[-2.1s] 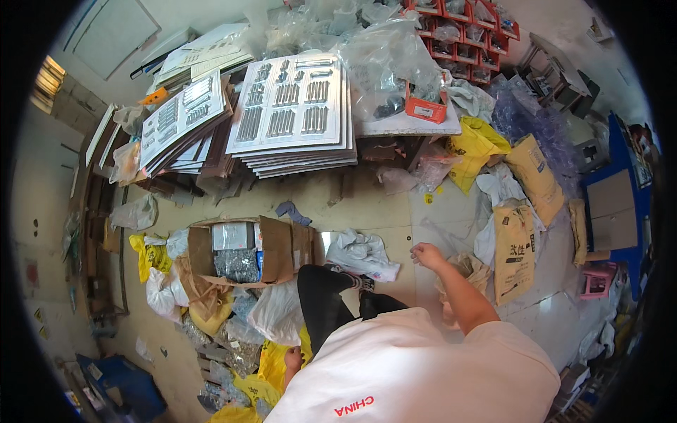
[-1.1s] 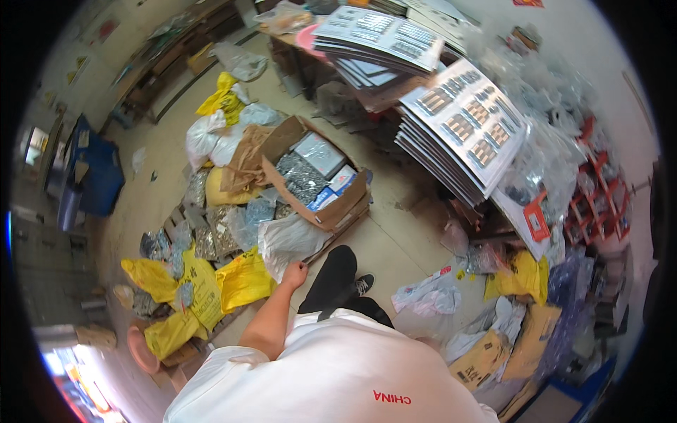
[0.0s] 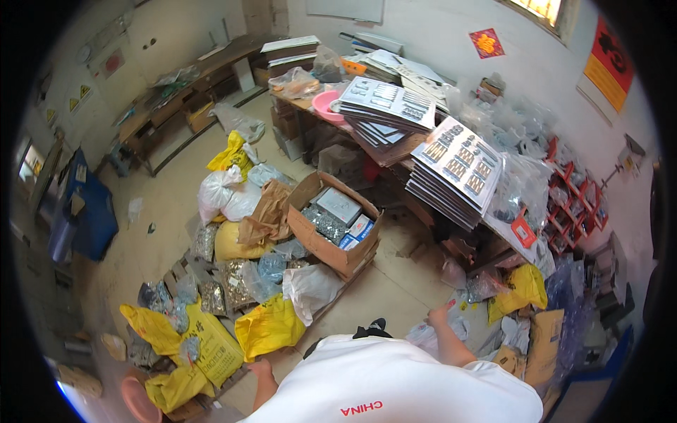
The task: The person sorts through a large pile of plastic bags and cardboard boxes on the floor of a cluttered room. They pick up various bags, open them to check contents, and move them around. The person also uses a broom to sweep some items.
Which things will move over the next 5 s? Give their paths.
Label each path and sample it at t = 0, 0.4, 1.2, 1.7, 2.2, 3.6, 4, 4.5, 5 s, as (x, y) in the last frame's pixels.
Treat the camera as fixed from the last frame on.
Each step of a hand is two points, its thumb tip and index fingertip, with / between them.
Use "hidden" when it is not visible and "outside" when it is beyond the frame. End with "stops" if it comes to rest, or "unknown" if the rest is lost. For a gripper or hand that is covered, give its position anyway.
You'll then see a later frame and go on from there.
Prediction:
left hand: (261, 359)/(248, 364) (253, 346)/(247, 347) (261, 380)/(248, 384) (263, 361)/(253, 361) (280, 337)/(268, 330) (421, 330)/(420, 316) (377, 341)/(371, 330) (290, 378)/(281, 376) (252, 343)/(246, 344)
right hand: (431, 312)/(444, 304) (425, 335)/(439, 330) (410, 313)/(421, 299) (419, 321)/(431, 311) (436, 352)/(445, 347) outside outside (437, 332)/(434, 332) (376, 303)/(374, 304)

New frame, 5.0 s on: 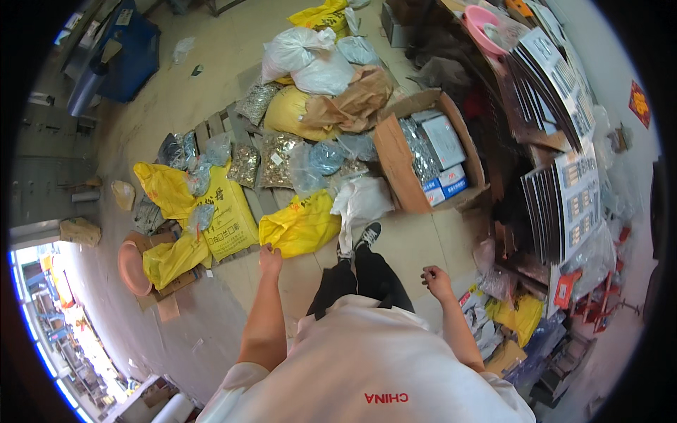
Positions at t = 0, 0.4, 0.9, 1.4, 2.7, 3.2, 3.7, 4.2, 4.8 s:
large brown paper sack with white lining: (349, 104) (349, 104) (349, 104) (352, 118) (335, 96) (331, 102) (328, 104) (325, 99) (352, 119)
clear bluish bag of screws: (360, 146) (360, 146) (360, 146) hidden (358, 144) (345, 194) (350, 169) hidden hidden
round clear bluish bag of long screws: (327, 157) (327, 157) (327, 157) (327, 157) (327, 157) (327, 157) (325, 152) (335, 170) (331, 165)
left hand: (276, 251)/(269, 248) (275, 216)/(268, 209) (279, 177)/(276, 166) (262, 185)/(263, 178) (304, 77)/(310, 73) (308, 81)/(315, 78) (309, 84)/(317, 87) (314, 77)/(317, 78) (341, 136)/(339, 131)
right hand: (425, 272)/(423, 269) (414, 234)/(410, 233) (357, 131)/(353, 120) (354, 146)/(358, 148) (348, 147)/(363, 153) (342, 210)/(339, 215) (326, 144)/(333, 141) (329, 181)/(331, 185) (318, 135)/(327, 127)

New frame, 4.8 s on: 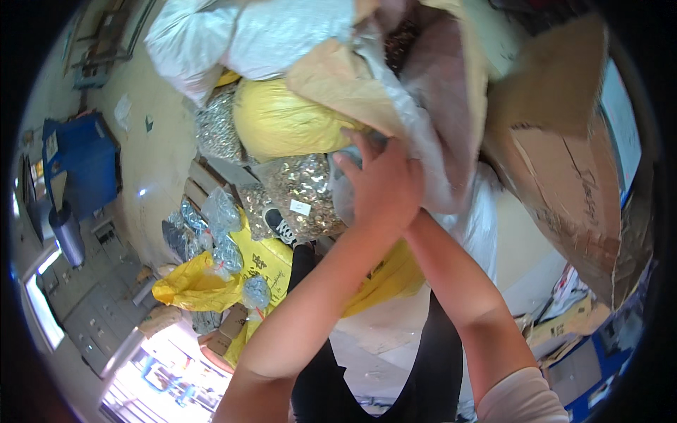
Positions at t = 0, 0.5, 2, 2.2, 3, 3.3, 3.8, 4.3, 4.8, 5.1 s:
large brown paper sack with white lining: (407, 95) (439, 64) (456, 55) (456, 55) (415, 67) (383, 36) (393, 23) stops
white tied woven sack: (194, 44) (194, 44) (194, 44) (194, 44) (194, 44) (194, 44) (188, 19) (185, 26) (168, 72) (197, 161)
left hand: (403, 152)/(393, 139) (328, 212)/(322, 202) (288, 227)/(296, 228) (279, 214)/(284, 212) (216, 250)/(222, 249) (187, 201)/(198, 199) (148, 97)/(174, 102) (160, 42)/(187, 47) (136, 126)/(128, 144) (138, 215)/(147, 241)
right hand: (349, 162)/(358, 132) (347, 117)/(355, 95) (306, 190)/(319, 172) (307, 141)/(290, 111) (363, 148)/(372, 131) (305, 111)/(314, 101) outside (167, 57)/(186, 55) (106, 144)/(103, 160) (106, 251)/(106, 249)

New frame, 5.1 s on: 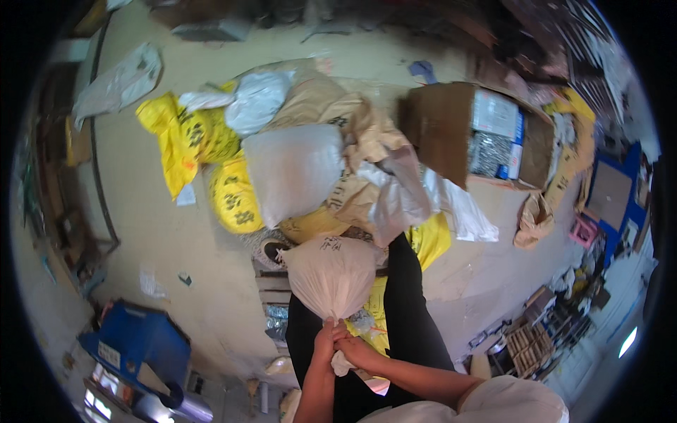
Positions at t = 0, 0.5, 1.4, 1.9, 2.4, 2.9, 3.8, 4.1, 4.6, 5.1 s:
large brown paper sack with white lining: (362, 153) (362, 153) (362, 153) (362, 153) (362, 153) (362, 153) (362, 153) (362, 153) (353, 140) (344, 145)
white tied woven sack: (330, 275) (376, 259) (455, 215) (412, 180) stops
second white tied woven sack: (294, 171) (294, 171) (294, 171) (296, 170) (299, 168) (270, 203) (424, 239) (419, 216) (414, 215) (409, 212)
left hand: (330, 317)/(344, 321) (392, 303)/(400, 311) (469, 252)/(471, 258) (334, 184)/(334, 182) (336, 195)/(346, 200) (285, 244)/(299, 237) (447, 283)/(447, 296) (397, 238)/(384, 238) (305, 147)/(315, 148) (273, 139)/(285, 136)
right hand: (338, 340)/(330, 343) (403, 330)/(392, 341) (477, 260)/(469, 264) (429, 205)/(426, 189) (349, 162)/(355, 163) (307, 279)/(313, 280) (449, 328)/(443, 338) (435, 277)/(435, 289) (420, 272)/(429, 277) (393, 151)/(389, 169)

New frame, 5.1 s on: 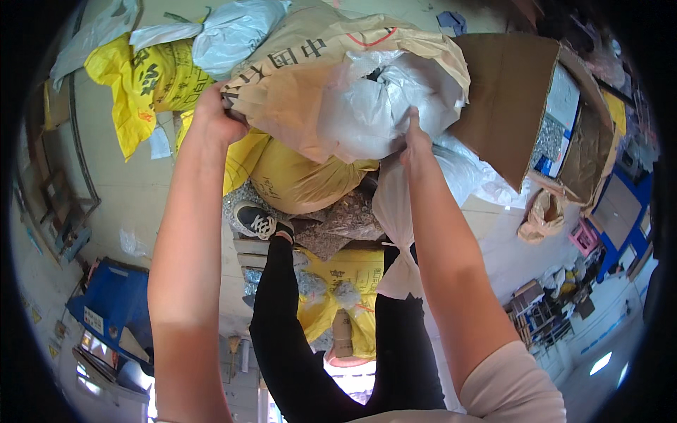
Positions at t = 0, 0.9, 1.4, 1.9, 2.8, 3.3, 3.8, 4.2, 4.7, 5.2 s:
large brown paper sack with white lining: (344, 90) (179, 82) (218, 95) (269, 132) (269, 132) (235, 65) (295, 75) stops
pale yellow tied sack with handwriting: (305, 177) (305, 177) (310, 160) (325, 163) (320, 172) stops
bright yellow sack with black characters: (235, 153) (235, 153) (235, 153) (235, 153) (235, 153) (235, 153) (216, 146) (203, 162) (197, 164) (219, 149)
left hand: (236, 76)/(255, 71) (145, 149)/(160, 140) (146, 164)/(158, 150) (342, 162)/(357, 174) (300, 251)/(302, 245) (269, 245)/(271, 239) (240, 250)/(241, 244) (258, 264)/(261, 258) (274, 261)/(267, 248) (275, 263)/(272, 255)
right hand: (411, 107)/(402, 130) (143, 173)/(156, 154) (349, 152)/(357, 140) (341, 187)/(348, 186) (311, 252)/(316, 235) (235, 95)/(221, 75) (234, 117)/(241, 115) (204, 187)/(216, 186) (187, 240)/(200, 240) (330, 236)/(340, 232)

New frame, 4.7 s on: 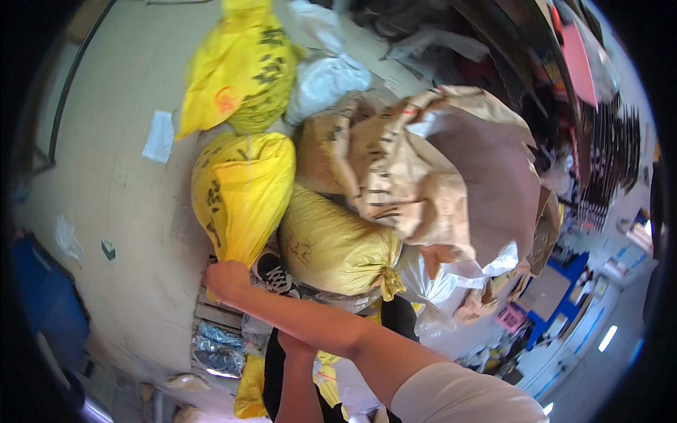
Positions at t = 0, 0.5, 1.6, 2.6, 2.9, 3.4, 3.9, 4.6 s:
bright yellow sack with black characters: (241, 192) (269, 190) stops
left hand: (319, 319)/(305, 305) (337, 319)/(329, 312) (209, 368)/(210, 370) (480, 356)/(469, 349) (475, 345)/(462, 336) (513, 325)/(505, 311) (464, 370)/(460, 358) (435, 402)/(433, 397)
right hand: (205, 277)/(218, 282) (394, 297)/(396, 294) (465, 384)/(458, 388) outside outside outside outside outside

